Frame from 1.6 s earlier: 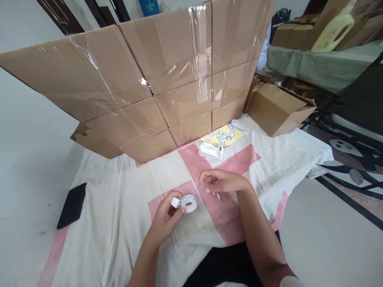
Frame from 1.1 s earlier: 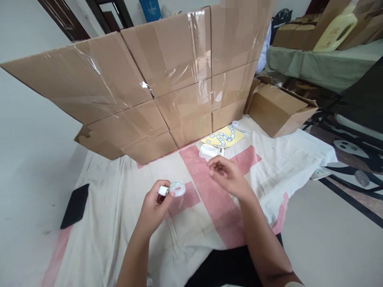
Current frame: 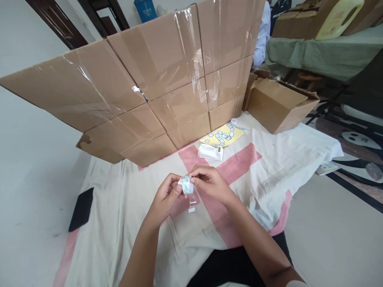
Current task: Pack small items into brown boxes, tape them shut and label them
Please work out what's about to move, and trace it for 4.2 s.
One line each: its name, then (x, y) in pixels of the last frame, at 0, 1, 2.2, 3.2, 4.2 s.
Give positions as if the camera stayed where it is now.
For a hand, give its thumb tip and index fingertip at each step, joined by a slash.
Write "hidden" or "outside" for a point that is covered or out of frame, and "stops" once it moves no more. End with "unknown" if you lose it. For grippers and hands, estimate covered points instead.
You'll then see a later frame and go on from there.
clear tape roll: (186, 185) (183, 185) (211, 149) (202, 147) (206, 148)
left hand: (181, 182)/(183, 184) (189, 188)/(188, 187) (208, 163)/(213, 160) (215, 151)/(214, 151) (218, 156)/(217, 158)
right hand: (189, 179)/(187, 181) (187, 184)/(189, 180) (209, 144)/(212, 143) (204, 145)/(203, 147) (207, 148)/(202, 148)

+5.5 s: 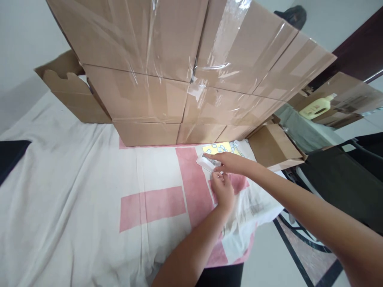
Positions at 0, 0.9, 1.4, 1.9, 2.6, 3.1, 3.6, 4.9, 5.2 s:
clear tape roll: (214, 162) (215, 162) (215, 163) (215, 162) (214, 159) (212, 158) hidden (256, 168) (256, 167)
white tape dispenser: (208, 165) (209, 165) (209, 165) (211, 165) (210, 164) (212, 164) (214, 167) (251, 170) (252, 168)
right hand: (217, 167)/(203, 155) (224, 166)/(205, 159) (222, 167)/(204, 159) (223, 169)/(205, 156) (217, 163)/(209, 157) (211, 161)/(213, 156) (216, 161)/(219, 163) (259, 176)/(268, 185) (262, 176)/(265, 181)

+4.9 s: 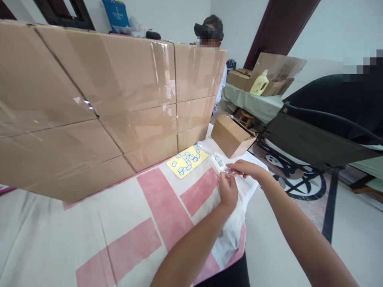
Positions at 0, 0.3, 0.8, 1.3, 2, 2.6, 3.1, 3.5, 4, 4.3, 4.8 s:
small brown box with white packet: outside outside outside outside outside outside outside outside outside outside (107, 266)
left hand: (232, 175)/(230, 179) (222, 169)/(220, 169) (228, 175)/(219, 156) (226, 175)/(219, 156) (226, 174)/(217, 155) (211, 180)/(207, 168) outside outside outside unknown
right hand: (224, 167)/(234, 173) (226, 167)/(231, 171) (232, 172)/(233, 176) (231, 174)/(233, 181) (246, 176)/(243, 177) (233, 199)/(233, 170) (88, 274)/(59, 274) (18, 262)/(29, 258) outside (47, 216)/(59, 220) (138, 211)/(138, 217)

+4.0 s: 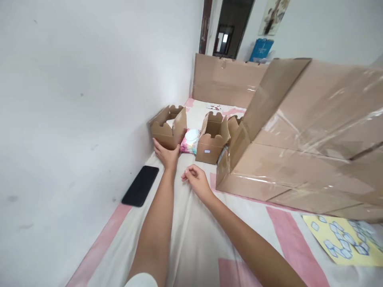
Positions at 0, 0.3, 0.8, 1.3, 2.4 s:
small brown box with white packet: (169, 128) (164, 132) outside outside outside
left hand: (177, 145)/(151, 138) (168, 165)/(126, 147) outside/(223, 275) outside outside
right hand: (184, 169)/(186, 173) (272, 226)/(267, 232) outside outside outside

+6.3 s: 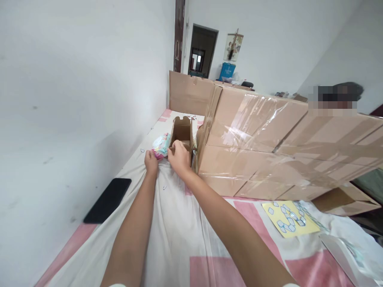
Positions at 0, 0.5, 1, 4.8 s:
small brown box with sticker: (183, 137) (195, 184) outside outside
pink and teal wet wipes pack: (160, 146) (120, 185) outside outside
left hand: (156, 149)/(156, 151) (93, 215)/(98, 218) outside outside
right hand: (169, 149)/(172, 149) (206, 224)/(222, 221) outside outside

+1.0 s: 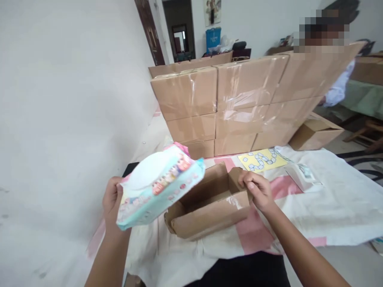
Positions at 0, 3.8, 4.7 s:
small brown box with sticker: (208, 203) (203, 222) (216, 228)
pink and teal wet wipes pack: (159, 185) (207, 215) hidden
left hand: (121, 182)/(128, 187) (173, 231)/(178, 214) (209, 226)/(205, 203)
right hand: (249, 181)/(251, 190) (233, 226)/(226, 221) (235, 208)/(227, 206)

